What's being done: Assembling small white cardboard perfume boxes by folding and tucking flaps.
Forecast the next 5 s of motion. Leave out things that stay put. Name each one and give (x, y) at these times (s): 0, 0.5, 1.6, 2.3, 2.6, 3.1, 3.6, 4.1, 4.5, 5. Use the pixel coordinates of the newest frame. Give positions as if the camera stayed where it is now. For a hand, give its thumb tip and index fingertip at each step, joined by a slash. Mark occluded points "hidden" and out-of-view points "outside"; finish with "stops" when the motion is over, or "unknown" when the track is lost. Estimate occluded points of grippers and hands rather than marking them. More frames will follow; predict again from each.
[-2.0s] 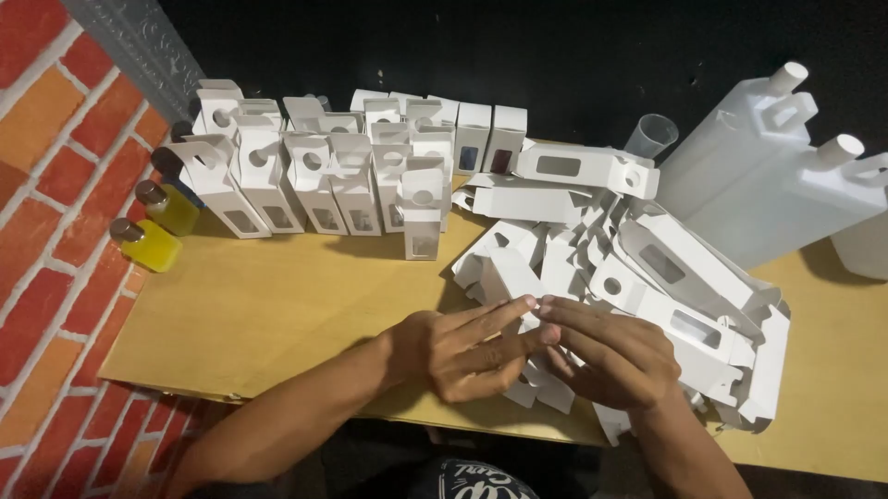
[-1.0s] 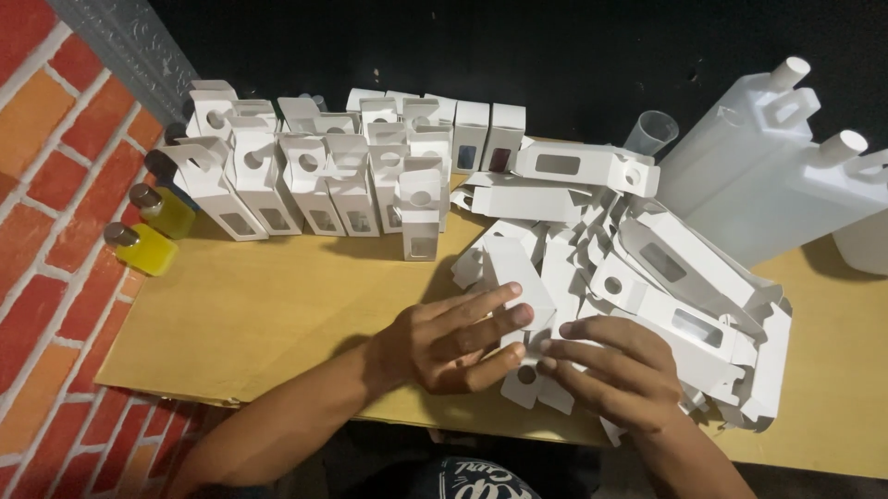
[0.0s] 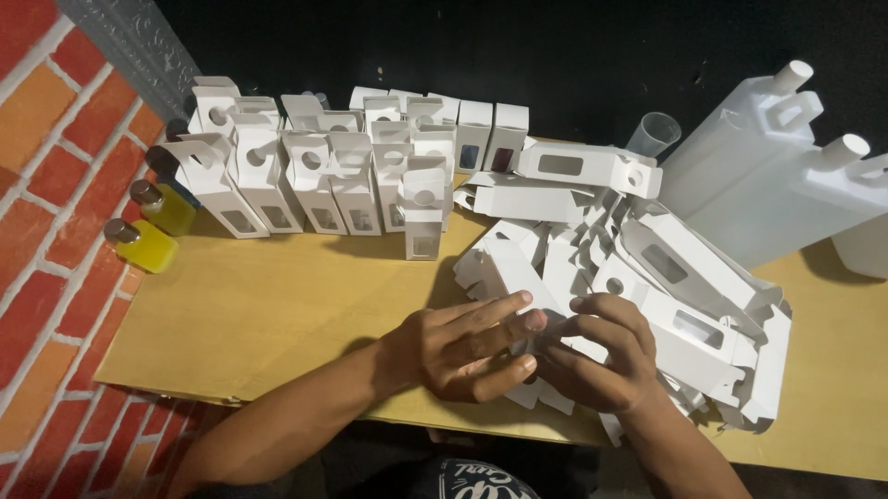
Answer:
white cardboard perfume box with window: (522, 288) (521, 296) (548, 316) (562, 300) (561, 289) (573, 243) (558, 251) (601, 276) (592, 306) (566, 317)
left hand: (525, 335)/(522, 361) (500, 324)/(511, 356) (516, 321)/(528, 333) (531, 338)/(556, 316) (509, 308)/(517, 304) (518, 355)/(515, 350) (516, 344)/(532, 317) (542, 343)/(553, 299) (533, 334)/(544, 289) (525, 327)/(525, 269)
right hand: (532, 343)/(549, 343) (533, 349)/(561, 363) (537, 354)/(619, 291) (609, 311)/(630, 246) (619, 314)/(613, 253) (616, 304)/(618, 247) (598, 309)/(611, 242) (527, 334)/(560, 275) (523, 349)/(548, 287) (524, 355)/(559, 261)

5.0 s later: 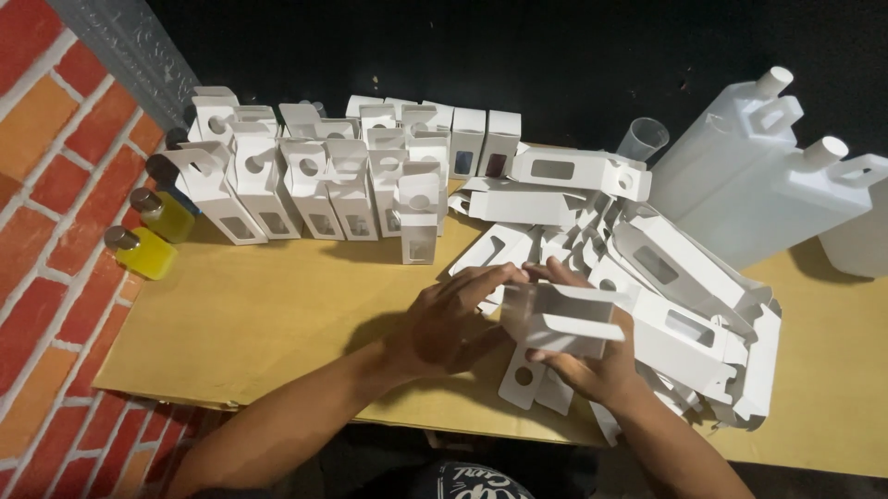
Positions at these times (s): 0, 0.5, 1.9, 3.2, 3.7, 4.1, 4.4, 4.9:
white cardboard perfume box with window: (558, 316) (548, 347) (549, 304) (530, 310) (531, 316) (516, 278) (520, 284) (537, 316)
left hand: (518, 327)/(517, 270) (505, 309)/(520, 279) (505, 304)/(505, 260) (501, 317)/(506, 296) (495, 319)/(504, 289) (501, 317)/(475, 237) (511, 319)/(499, 247) (505, 353)/(512, 328)
right hand: (518, 355)/(550, 262) (538, 309)/(539, 268) (565, 360)/(576, 370) (549, 363)/(552, 374) (529, 377)/(557, 376) (539, 325)/(563, 246) (547, 320)/(555, 254) (552, 354)/(570, 311)

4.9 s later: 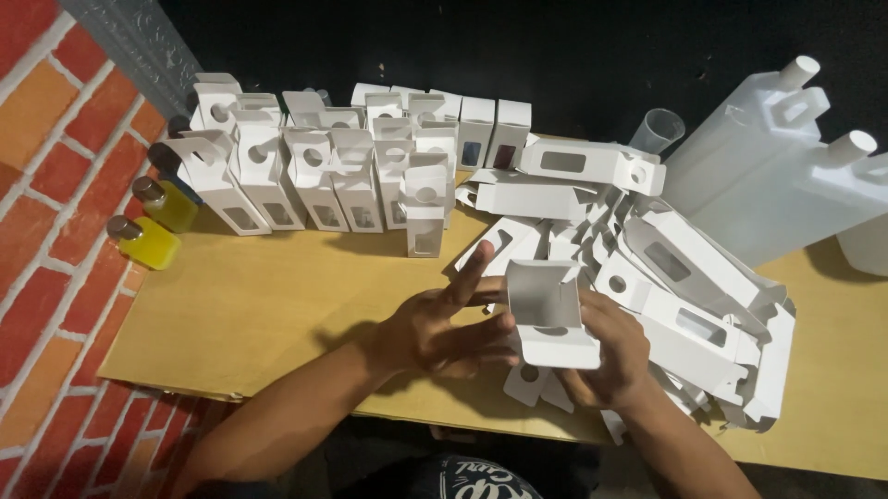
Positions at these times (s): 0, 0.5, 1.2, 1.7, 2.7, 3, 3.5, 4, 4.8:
white cardboard perfume box with window: (547, 316) (570, 273) (630, 281) (610, 238) (576, 265) (519, 272) (512, 262) (497, 268) (523, 298)
left hand: (513, 353)/(522, 330) (527, 352)/(531, 300) (523, 330)/(541, 310) (531, 364)/(554, 318) (529, 368)/(537, 286) (515, 337)/(501, 277) (487, 330)/(500, 254) (520, 334)/(494, 269) (507, 337)/(483, 283)
right hand: (560, 354)/(580, 311) (590, 320)/(601, 260) (635, 303)/(608, 258) (627, 291)/(630, 234) (545, 340)/(623, 267) (521, 342)/(551, 309) (527, 345)/(530, 343) (522, 342)/(548, 284) (513, 330)/(524, 295)

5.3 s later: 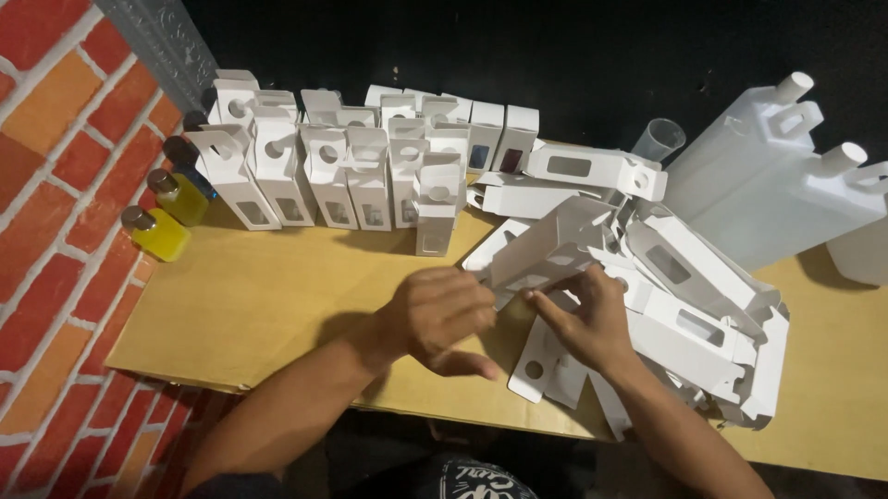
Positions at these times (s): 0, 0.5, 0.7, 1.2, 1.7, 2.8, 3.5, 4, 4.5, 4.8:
white cardboard perfume box with window: (548, 249) (502, 206) (497, 217) (472, 219) (451, 218) (440, 213) stops
left hand: (497, 390)/(488, 324) (508, 441)/(487, 370) (506, 442)/(487, 372) (509, 440)/(491, 373) (512, 440)/(493, 373) (526, 369)/(500, 346) (529, 371)/(504, 352) (520, 356)/(505, 352) (523, 330)/(520, 340) (510, 333)/(540, 311)
right hand: (535, 298)/(549, 259) (479, 250)/(487, 251) (488, 255)/(488, 258) (477, 254)/(487, 237) (456, 254)/(472, 252) (584, 233)/(574, 207) (619, 239)/(633, 213) (584, 281)/(549, 270) (585, 288)/(541, 265) (543, 298)/(514, 268)

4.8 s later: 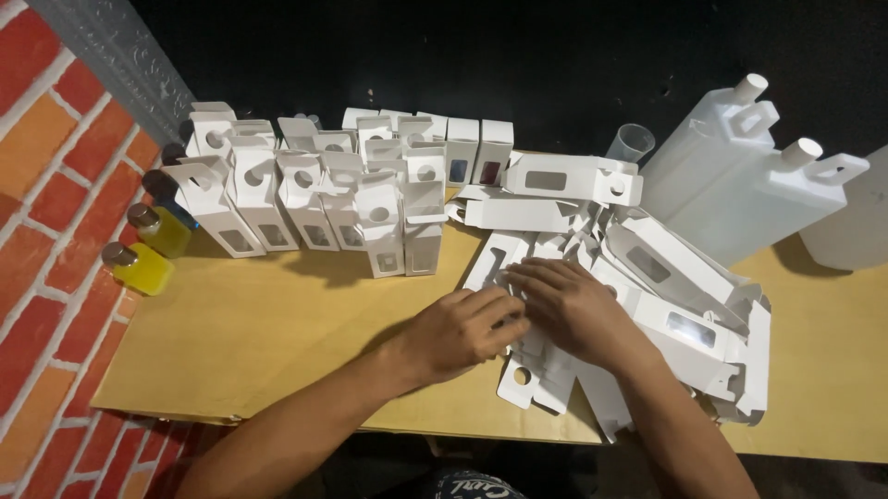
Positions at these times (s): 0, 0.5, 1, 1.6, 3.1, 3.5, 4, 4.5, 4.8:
white cardboard perfume box with window: (497, 263) (499, 267) (505, 267) (514, 282) (535, 322) (545, 333) (548, 339) (556, 341) (567, 340)
left hand: (500, 345)/(526, 321) (484, 343)/(503, 285) (467, 303)/(490, 293) (476, 285)/(495, 279) (528, 358)/(522, 278) (525, 344)/(531, 292) (522, 356)/(526, 302) (525, 352)/(537, 303) (520, 329)/(528, 289)
right hand: (529, 308)/(498, 280) (519, 319)/(507, 305) (518, 321)/(519, 309) (505, 327)/(513, 299) (525, 384)/(581, 308) (518, 365)/(569, 292) (520, 346)/(549, 299) (538, 337)/(558, 303) (578, 342)/(579, 308)

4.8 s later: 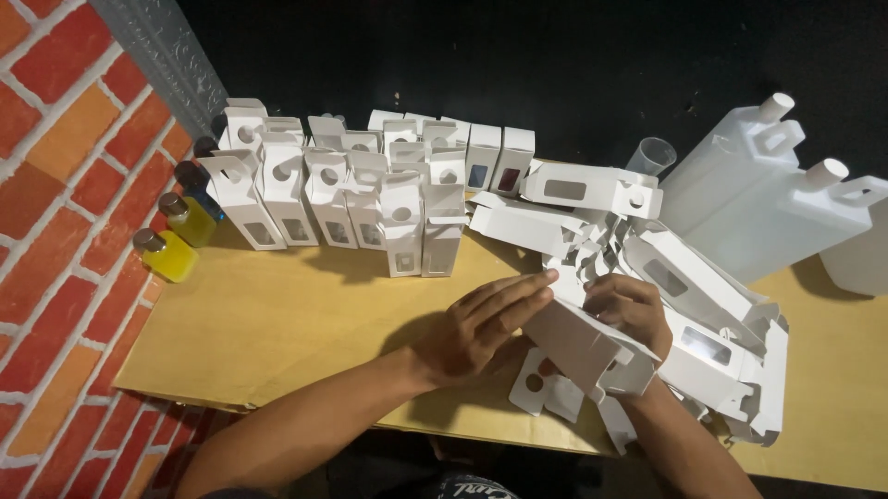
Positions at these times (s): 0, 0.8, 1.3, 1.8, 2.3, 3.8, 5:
white cardboard perfume box with window: (586, 347) (572, 315) (575, 306) (582, 316) (587, 299) (560, 294) (584, 282)
left hand: (537, 334)/(548, 294) (536, 366)/(548, 289) (522, 347)/(546, 285) (532, 408)/(544, 324) (535, 399)/(526, 282) (536, 346)/(509, 251) (541, 356)/(529, 323)
right hand: (596, 349)/(598, 315) (578, 337)/(613, 277) (594, 278)/(606, 229) (611, 273)/(616, 253) (645, 257)/(645, 261) (578, 334)/(550, 298) (547, 319)/(566, 282)

